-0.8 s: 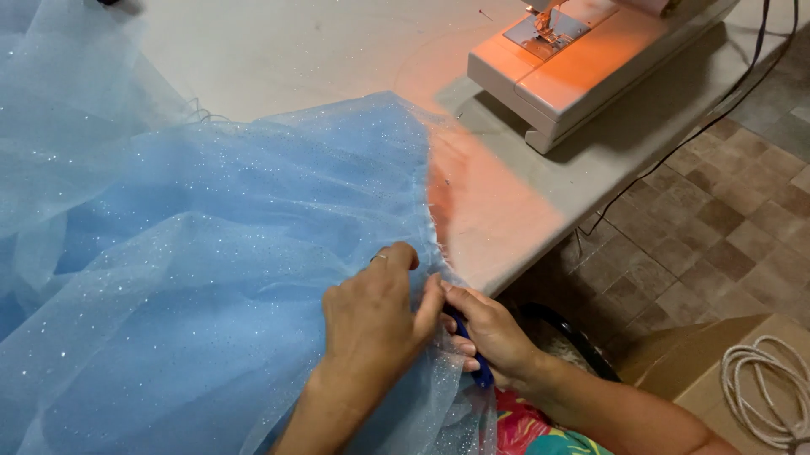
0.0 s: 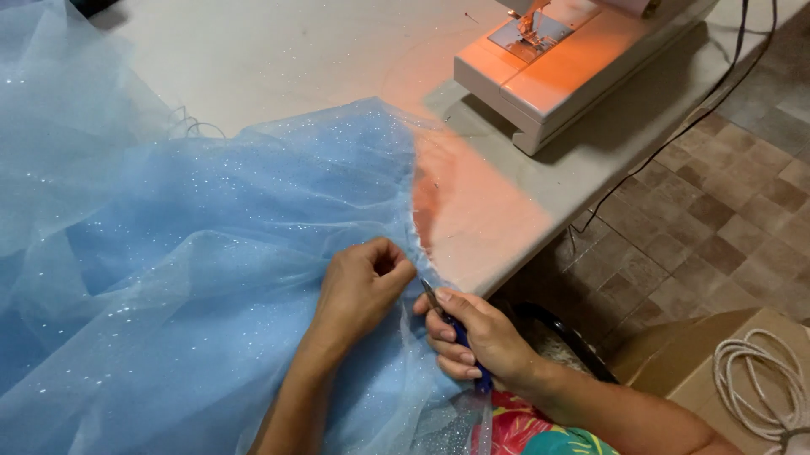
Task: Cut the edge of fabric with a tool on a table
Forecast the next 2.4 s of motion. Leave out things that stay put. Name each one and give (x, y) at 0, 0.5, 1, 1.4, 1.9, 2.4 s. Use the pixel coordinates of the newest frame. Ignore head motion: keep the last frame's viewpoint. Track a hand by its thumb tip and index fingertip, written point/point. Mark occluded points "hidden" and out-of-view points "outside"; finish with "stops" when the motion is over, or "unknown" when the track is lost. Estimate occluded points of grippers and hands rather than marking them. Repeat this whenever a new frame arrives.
blue-handled thread snips: (458, 332) (454, 324) (455, 321) (455, 321) (456, 322) (447, 320)
right hand: (438, 291)/(419, 311) (430, 282)/(408, 307) (430, 279)/(410, 304) (428, 279)/(411, 303) (431, 281)/(409, 302) (422, 278)/(403, 299)

